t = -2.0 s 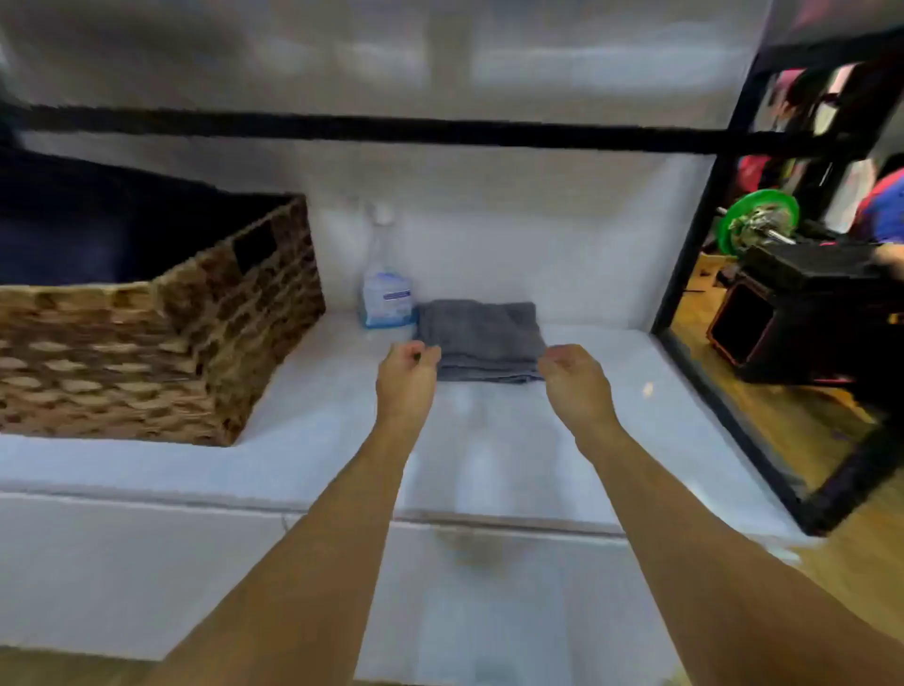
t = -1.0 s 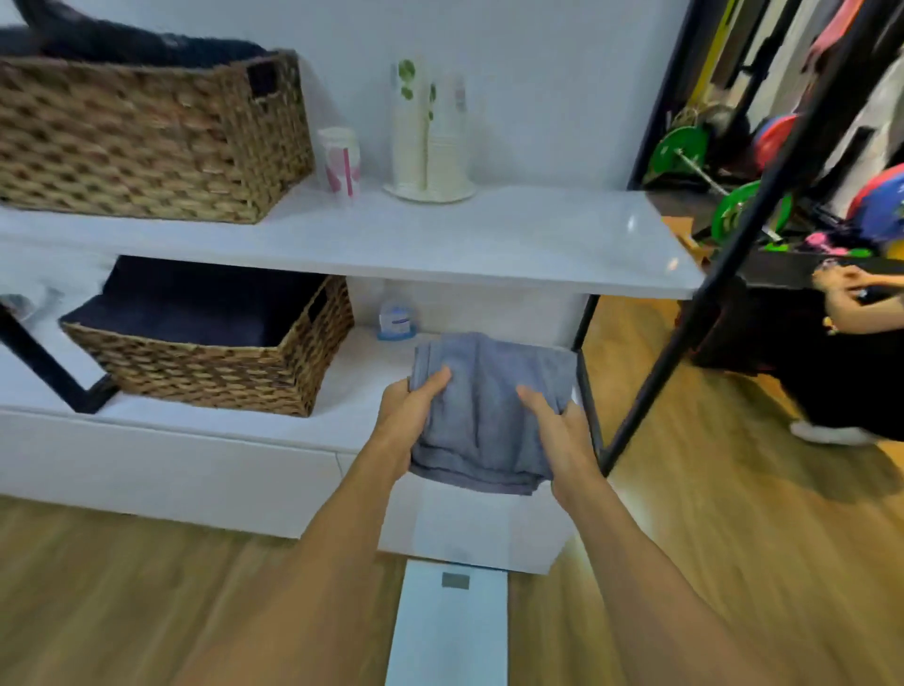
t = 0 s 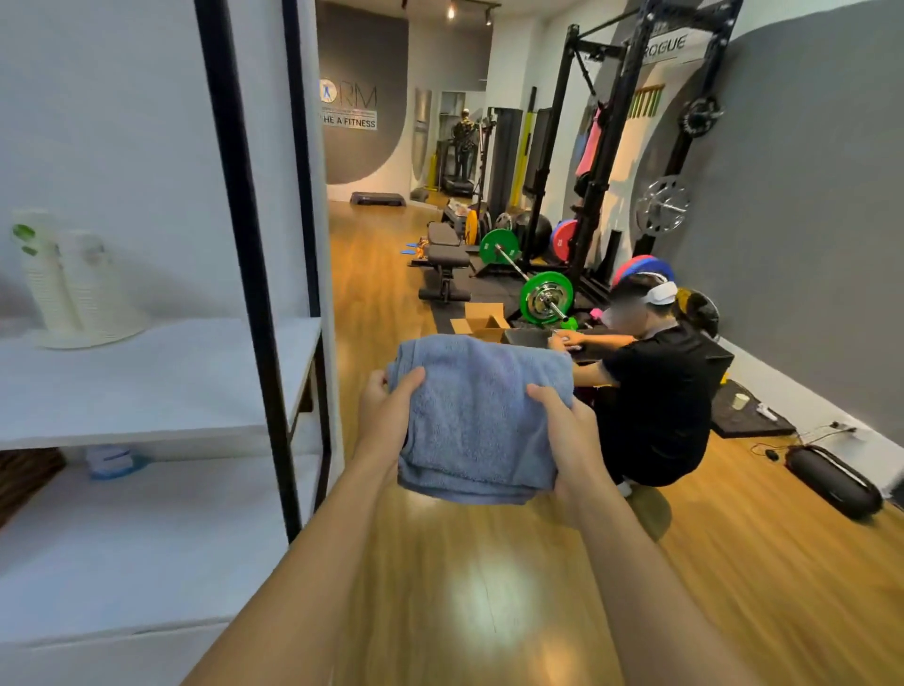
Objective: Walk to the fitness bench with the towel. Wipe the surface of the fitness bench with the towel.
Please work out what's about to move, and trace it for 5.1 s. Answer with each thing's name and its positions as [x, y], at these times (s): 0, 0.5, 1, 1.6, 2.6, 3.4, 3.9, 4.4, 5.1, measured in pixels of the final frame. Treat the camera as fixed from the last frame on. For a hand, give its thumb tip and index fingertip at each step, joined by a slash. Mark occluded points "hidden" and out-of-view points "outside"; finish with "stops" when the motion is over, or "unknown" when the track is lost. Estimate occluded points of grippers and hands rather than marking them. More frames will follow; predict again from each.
folded gray towel: [480, 419] [481, 266] [441, 219] [411, 188] [397, 166] [407, 178] [432, 198] [438, 223] [440, 225]
left hand: [424, 367]/[416, 373] [452, 241]/[442, 253] [423, 201]/[417, 209] [398, 176]/[393, 182] [389, 157]/[387, 162] [404, 173]/[403, 175] [432, 205]/[434, 206] [437, 221]/[440, 222] [443, 219]/[444, 223]
right hand: [527, 388]/[522, 394] [504, 238]/[504, 245] [455, 200]/[454, 206] [420, 177]/[419, 179] [403, 159]/[403, 160] [411, 173]/[413, 175] [436, 198]/[436, 198] [438, 220]/[443, 221] [442, 224]/[443, 225]

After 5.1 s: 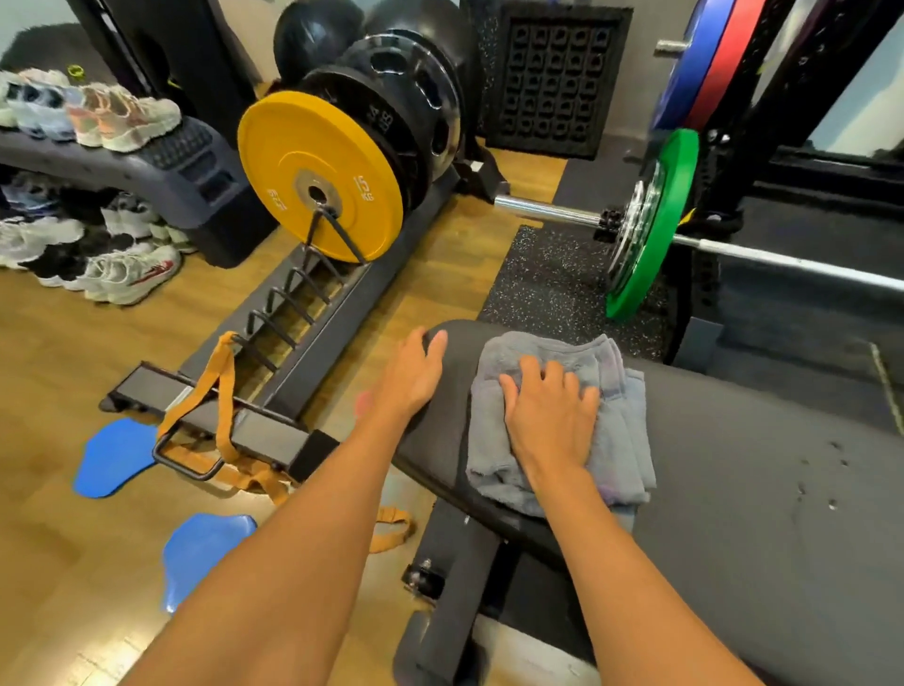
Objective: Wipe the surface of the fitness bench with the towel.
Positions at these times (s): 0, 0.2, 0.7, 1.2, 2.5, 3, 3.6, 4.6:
folded gray towel: [559, 424] [501, 484] [497, 363] [564, 413] [673, 571] [692, 413] [787, 432] outside
left hand: [447, 328]/[432, 337] [431, 306]/[438, 324] [411, 300]/[421, 296] [501, 298]/[509, 320] [616, 340]/[606, 363] [635, 340]/[626, 329] [735, 364]/[715, 354] [818, 391]/[781, 401]
right hand: [509, 382]/[531, 380] [459, 423]/[477, 433] [451, 320]/[468, 323] [527, 346]/[543, 355] [629, 487]/[641, 504] [655, 351]/[671, 364] [745, 358]/[758, 377] [861, 468]/[869, 487]

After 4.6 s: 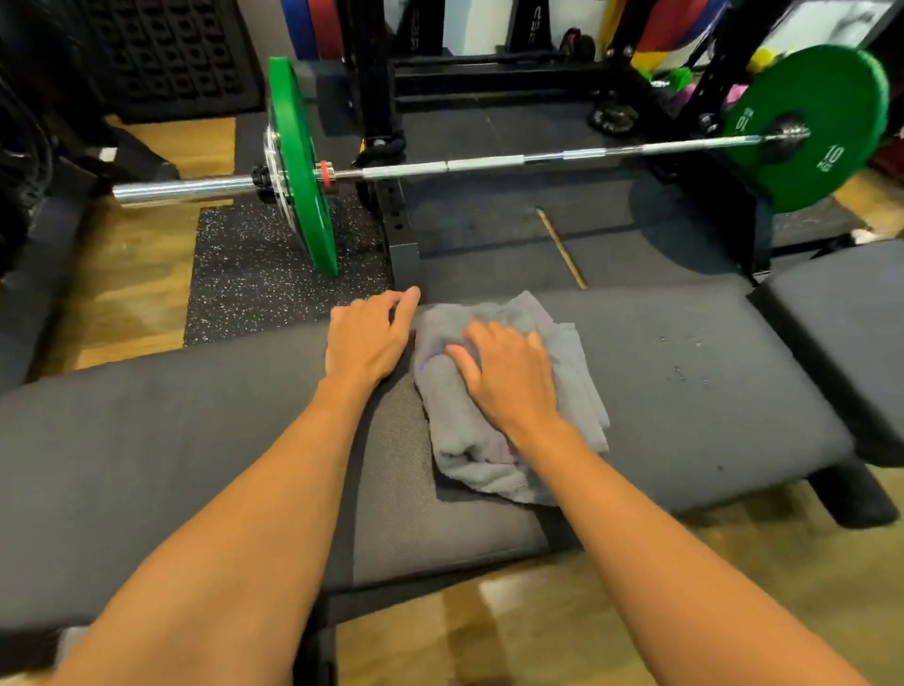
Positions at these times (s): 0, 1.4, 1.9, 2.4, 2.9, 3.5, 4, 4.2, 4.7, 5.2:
folded gray towel: [508, 396] [614, 343] [672, 344] [775, 453] [721, 312] [849, 394] outside outside outside [872, 276]
left hand: [410, 292]/[408, 309] [532, 276]/[511, 303] [600, 251]/[591, 299] [627, 261]/[617, 300] [688, 267]/[651, 262] [685, 283]/[654, 278] [824, 275]/[804, 281] [818, 234]/[795, 261] [826, 235]/[786, 258] [857, 253]/[798, 242]
right hand: [454, 345]/[472, 355] [568, 290]/[582, 304] [630, 280]/[640, 299] [721, 402]/[729, 415] [684, 257]/[695, 274] [816, 328]/[822, 350] [886, 346]/[878, 331] [862, 322]/[863, 327] [865, 321]/[869, 327] [826, 237]/[826, 248]

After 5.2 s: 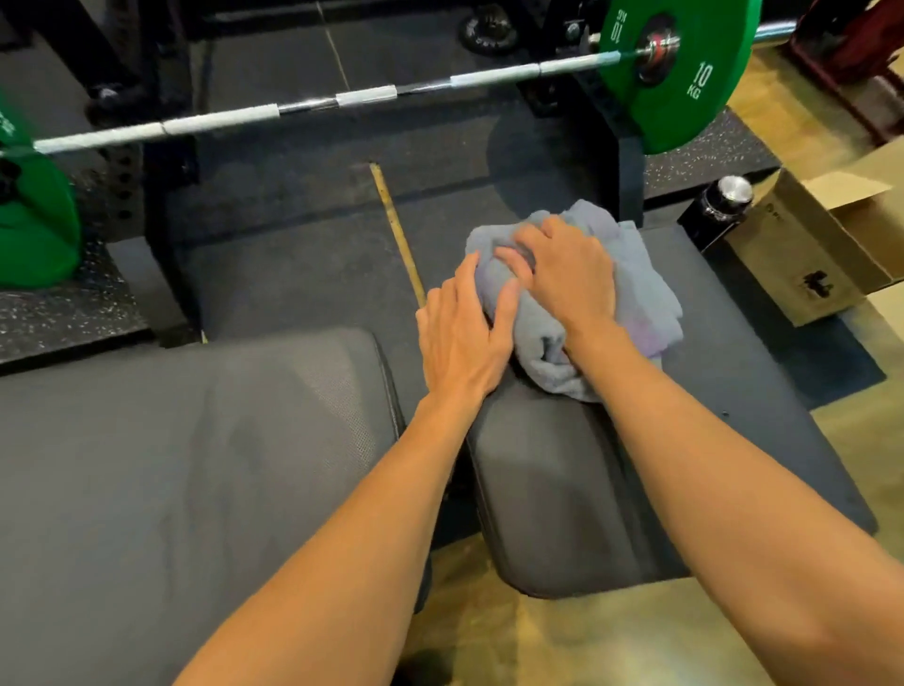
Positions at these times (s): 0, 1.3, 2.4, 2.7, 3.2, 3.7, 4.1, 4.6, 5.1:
folded gray towel: [573, 300] [752, 457] [705, 278] [744, 428] [708, 394] [705, 388] [688, 398] [658, 252] [802, 488]
left hand: [508, 284]/[473, 255] [575, 271]/[560, 252] [604, 277]/[562, 263] [675, 303]/[628, 314] [657, 339]/[621, 314] [638, 484]/[646, 470] [579, 280]/[583, 269] [559, 240]/[567, 251] [571, 246]/[578, 279]
right hand: [507, 246]/[527, 256] [681, 385]/[684, 395] [664, 217]/[670, 232] [719, 344]/[697, 326] [727, 283]/[740, 283] [798, 303]/[779, 323] [630, 372]/[640, 349] [613, 209]/[630, 214] [761, 444]/[771, 452]

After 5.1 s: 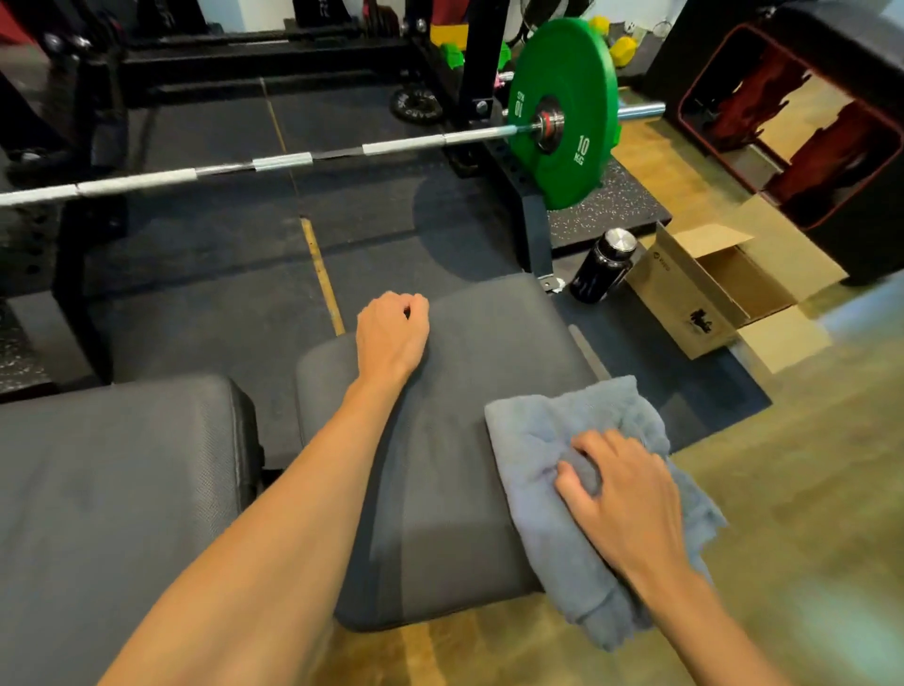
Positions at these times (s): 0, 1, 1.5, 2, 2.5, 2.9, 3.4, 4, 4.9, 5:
folded gray towel: [600, 502] [448, 389] [419, 527] [356, 375] [177, 457] [161, 585] [156, 409] [25, 639] outside outside
left hand: [411, 295]/[425, 323] [313, 304]/[338, 309] [272, 302]/[324, 324] [272, 328]/[256, 296] [82, 400]/[80, 364] [29, 405]/[67, 412] outside outside outside outside
right hand: [567, 464]/[580, 471] [394, 341]/[411, 364] [343, 511]/[388, 500] [282, 328]/[320, 343] [80, 426]/[147, 383] [119, 533]/[156, 519] [63, 352]/[116, 349] outside outside outside

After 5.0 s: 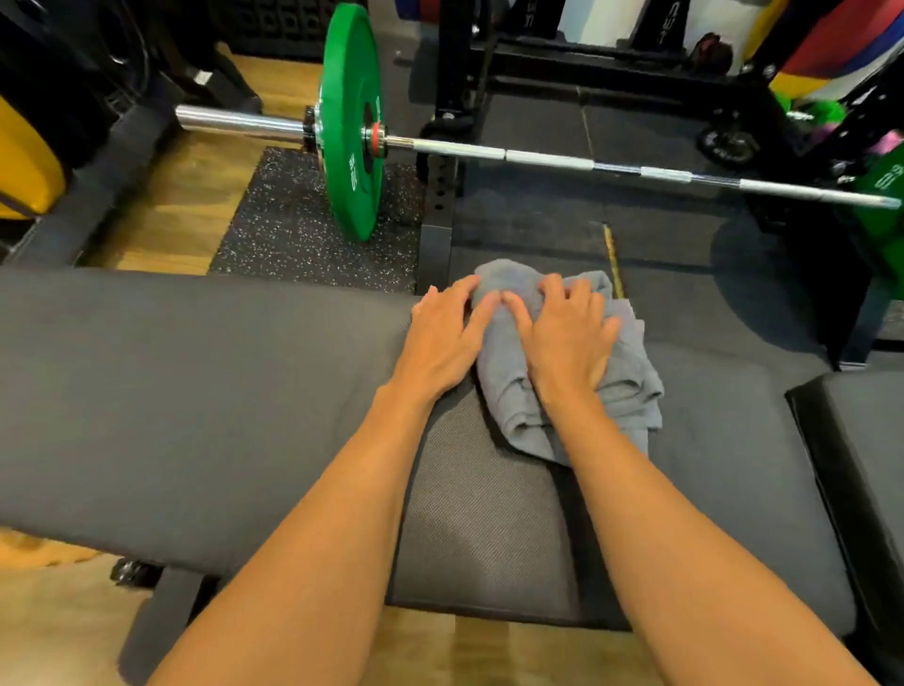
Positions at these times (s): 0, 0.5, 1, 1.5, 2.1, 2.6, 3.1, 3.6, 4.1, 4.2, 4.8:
folded gray towel: [565, 361] [520, 568] [498, 356] [447, 462] [368, 535] [347, 316] [323, 417] [264, 416] [155, 505] [103, 549] [103, 385]
left hand: [491, 293]/[483, 286] [440, 296]/[435, 330] [424, 288]/[409, 264] [334, 292]/[341, 283] [303, 319]/[309, 296] [226, 288]/[238, 272] [232, 293]/[242, 283] [116, 277]/[136, 275] [81, 290]/[106, 298] [46, 295]/[72, 290] outside/[2, 262]
right hand: [514, 294]/[544, 298] [460, 514]/[492, 507] [447, 304]/[475, 301] [392, 387]/[422, 390] [314, 468]/[357, 464] [293, 250]/[321, 248] [272, 355]/[302, 351] [214, 338]/[251, 343] [102, 431]/[150, 427] [54, 490]/[107, 483] [37, 321]/[91, 320]

